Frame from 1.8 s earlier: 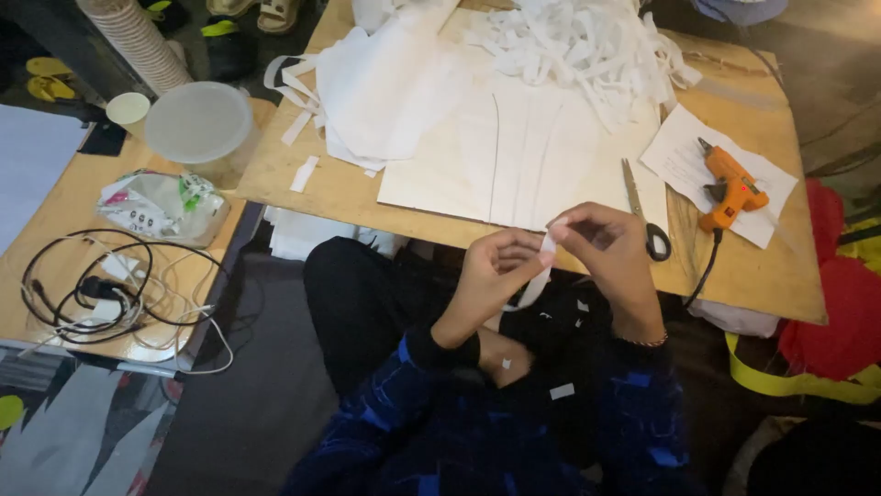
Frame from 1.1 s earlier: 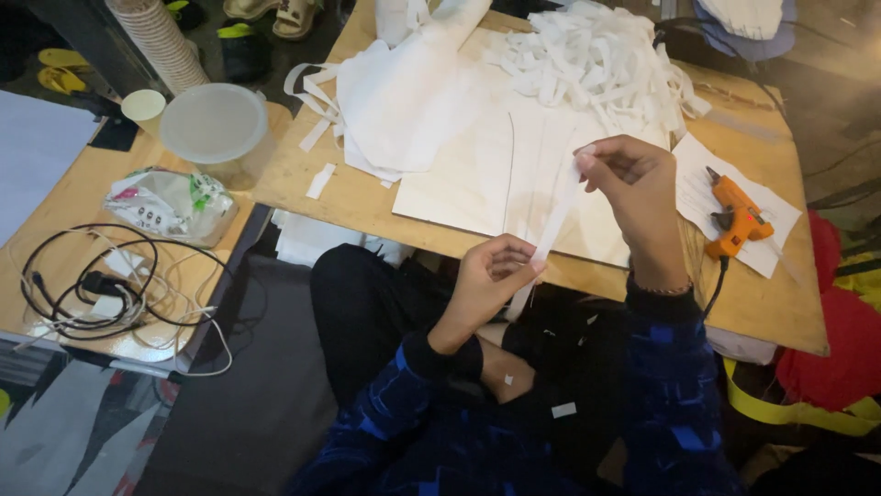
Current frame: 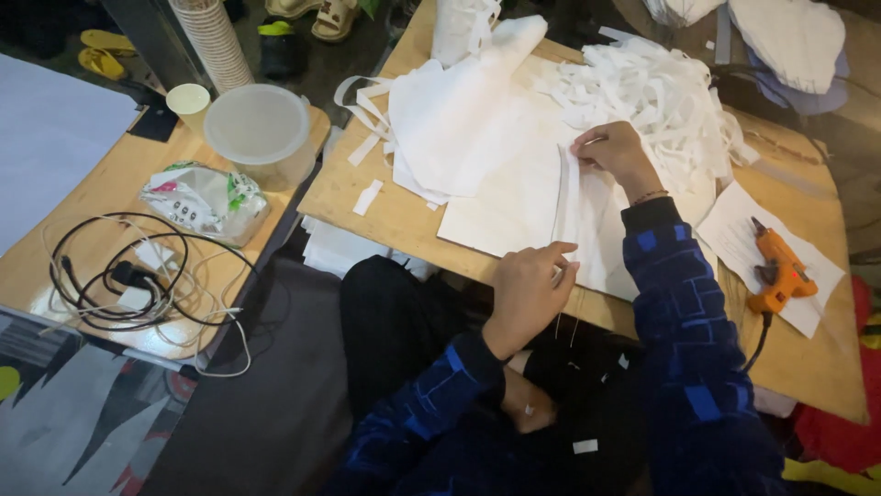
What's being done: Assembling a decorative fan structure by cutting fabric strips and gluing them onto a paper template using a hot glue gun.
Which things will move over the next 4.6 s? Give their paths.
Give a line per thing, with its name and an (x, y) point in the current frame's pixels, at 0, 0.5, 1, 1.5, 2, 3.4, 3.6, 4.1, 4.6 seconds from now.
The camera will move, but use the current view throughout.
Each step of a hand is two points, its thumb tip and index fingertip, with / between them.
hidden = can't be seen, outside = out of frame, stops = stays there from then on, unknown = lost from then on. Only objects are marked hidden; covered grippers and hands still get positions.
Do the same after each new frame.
white fabric strip: (573, 201) (567, 194) (566, 191) (566, 193) (566, 193) (558, 201) (561, 200) (567, 202) (577, 233)
left hand: (576, 267)/(576, 253) (569, 250)/(573, 235) (571, 251)/(575, 235) (571, 250)/(576, 236) (571, 252)/(576, 235) (563, 245)/(557, 241) (569, 251)/(564, 246) (566, 234)/(557, 228) (565, 184)/(571, 174)
right hand: (574, 152)/(571, 145) (567, 146)/(564, 142) (564, 145)/(562, 141) (564, 146)/(563, 144) (564, 149)/(566, 147) (556, 141)/(585, 135) (563, 144)/(577, 137) (589, 127)/(594, 138) (575, 187)/(584, 170)

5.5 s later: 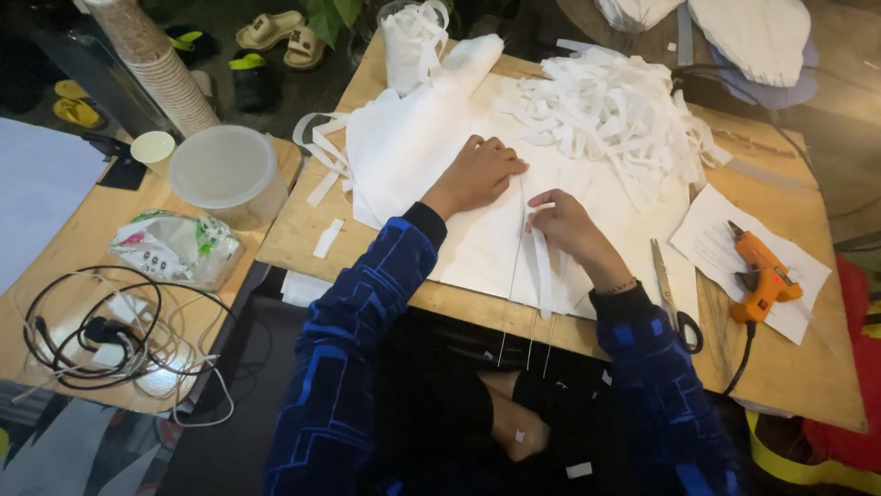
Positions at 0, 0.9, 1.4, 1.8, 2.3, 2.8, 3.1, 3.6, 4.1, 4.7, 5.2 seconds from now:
white fabric strip: (541, 259) (558, 263) (567, 266) (567, 269) (575, 267) (573, 266) (575, 267) (554, 258) (555, 259) (555, 261) (555, 252)
thin metal wire: (515, 265) (534, 265) (541, 269) (540, 268) (549, 269) stops
left hand: (509, 176)/(520, 174) (495, 163)/(521, 161) (504, 182)/(528, 178) (505, 180)/(527, 174) (506, 180)/(530, 176) (510, 185)/(530, 177) (509, 186)/(531, 177) (505, 185)/(529, 181) (526, 190)/(529, 180) (533, 192)/(530, 181) (543, 201)/(529, 181)
right hand: (535, 221)/(533, 206) (546, 229)/(539, 218) (552, 223)/(544, 215) (551, 229)/(540, 222) (557, 226)/(547, 224) (562, 239)/(550, 230) (566, 242)/(556, 230) (558, 258)/(547, 248) (563, 259)/(552, 248) (560, 262)/(549, 252) (572, 281)/(562, 262)

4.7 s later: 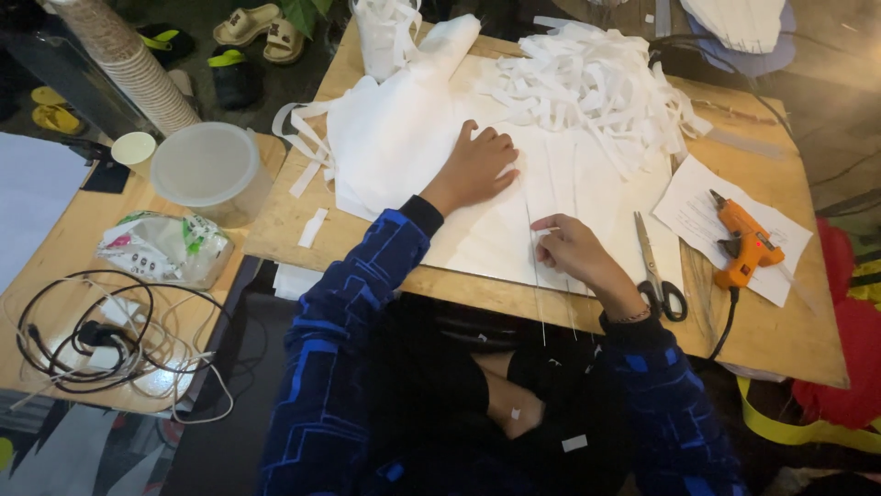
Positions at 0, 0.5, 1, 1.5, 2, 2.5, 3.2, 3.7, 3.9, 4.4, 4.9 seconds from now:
white fabric strip: (541, 238) (540, 230) (536, 229) (531, 231) (533, 230) (532, 224) (528, 206) (533, 219) (534, 222) (534, 220) (528, 218)
left hand: (516, 171)/(513, 161) (527, 180)/(512, 161) (526, 183)/(512, 160) (526, 184)/(511, 160) (516, 169)/(510, 160) (512, 156)/(509, 155) (488, 126)/(501, 121) (499, 164)/(515, 162) (500, 164)/(514, 163) (500, 162)/(509, 162) (498, 163)/(510, 156)
right hand: (545, 239)/(535, 230) (557, 257)/(547, 239) (552, 285)/(540, 265) (542, 291)/(533, 274) (545, 296)/(537, 279) (544, 297)/(536, 280) (545, 296)/(545, 282) (543, 279)/(551, 266) (541, 277)/(550, 268) (550, 277)/(555, 264) (540, 285)/(538, 268)

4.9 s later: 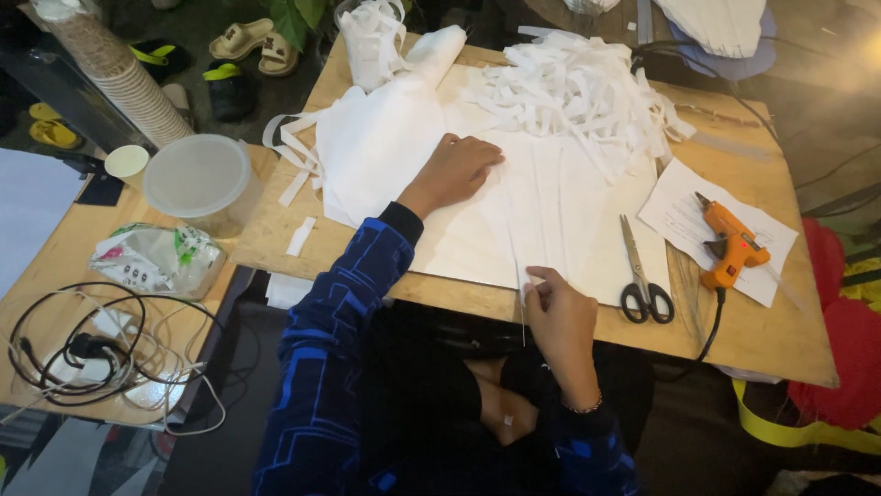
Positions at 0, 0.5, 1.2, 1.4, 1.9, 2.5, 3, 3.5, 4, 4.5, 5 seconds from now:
white fabric strip: (518, 225) (522, 226) (520, 228) (520, 226) (519, 226) (518, 223) (518, 225) (527, 225) (520, 220) (535, 182) (486, 122)
left hand: (487, 170)/(499, 164) (489, 170)/(500, 164) (510, 187)/(502, 163) (512, 190)/(502, 161) (511, 191)/(499, 154) (482, 150)/(486, 118) (475, 169)/(496, 162) (473, 163)/(495, 153) (476, 152)/(492, 151) (482, 158)/(494, 155) (475, 142)/(470, 122)
right hand: (530, 291)/(528, 274) (540, 289)/(535, 269) (528, 293)/(524, 276) (528, 294)/(524, 277) (530, 297)/(524, 281) (529, 298)/(525, 281) (536, 297)/(532, 282) (561, 291)/(556, 279) (542, 301)/(533, 283) (582, 214)/(571, 196) outside

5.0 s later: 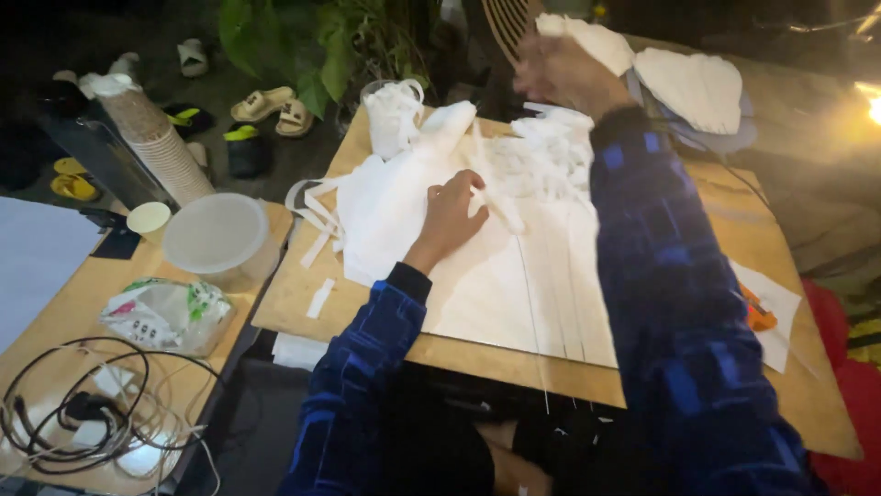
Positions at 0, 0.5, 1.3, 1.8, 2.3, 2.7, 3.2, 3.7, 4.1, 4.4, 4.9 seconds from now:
orange hot glue gun: (754, 310) (754, 310) (733, 295) (749, 291) (783, 280) (792, 260) (776, 265) (760, 252) (727, 221) (700, 208) (588, 193)
left hand: (485, 208)/(481, 190) (515, 238)/(518, 210) (522, 248)/(500, 196) (523, 248)/(500, 189) (519, 248)/(505, 201) (520, 249)/(503, 198) (522, 254)/(503, 197) stops
right hand: (530, 51)/(519, 47) (655, 310)/(650, 295) (725, 308)/(743, 328) (753, 315)/(745, 339) (783, 309)/(776, 312) (787, 294)/(779, 283) (776, 299)/(761, 284) (759, 288)/(739, 252) (728, 260)/(705, 224) (703, 248)/(684, 217) (583, 215)/(590, 198)

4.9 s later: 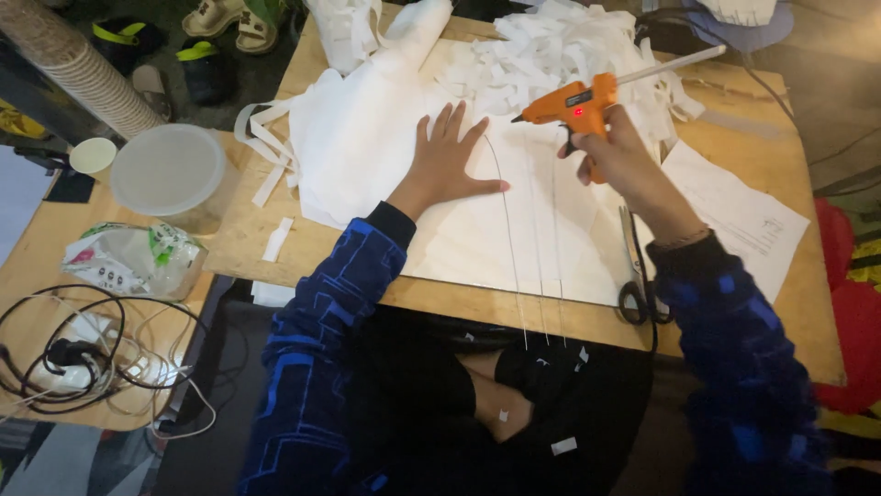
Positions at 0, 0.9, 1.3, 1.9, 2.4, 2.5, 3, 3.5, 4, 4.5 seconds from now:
orange hot glue gun: (575, 109) (541, 117) (539, 118) (544, 118) (541, 119) (543, 119) (543, 124) (541, 129) (543, 133) (545, 139)
right hand: (574, 138)/(584, 116) (543, 143)/(552, 126) (542, 146)/(550, 131) (546, 146)/(553, 132) (544, 148)/(554, 131) (548, 149)/(555, 132) (550, 157)/(557, 136) (547, 167)/(553, 146) (547, 168)/(557, 147) (548, 174)/(557, 155)

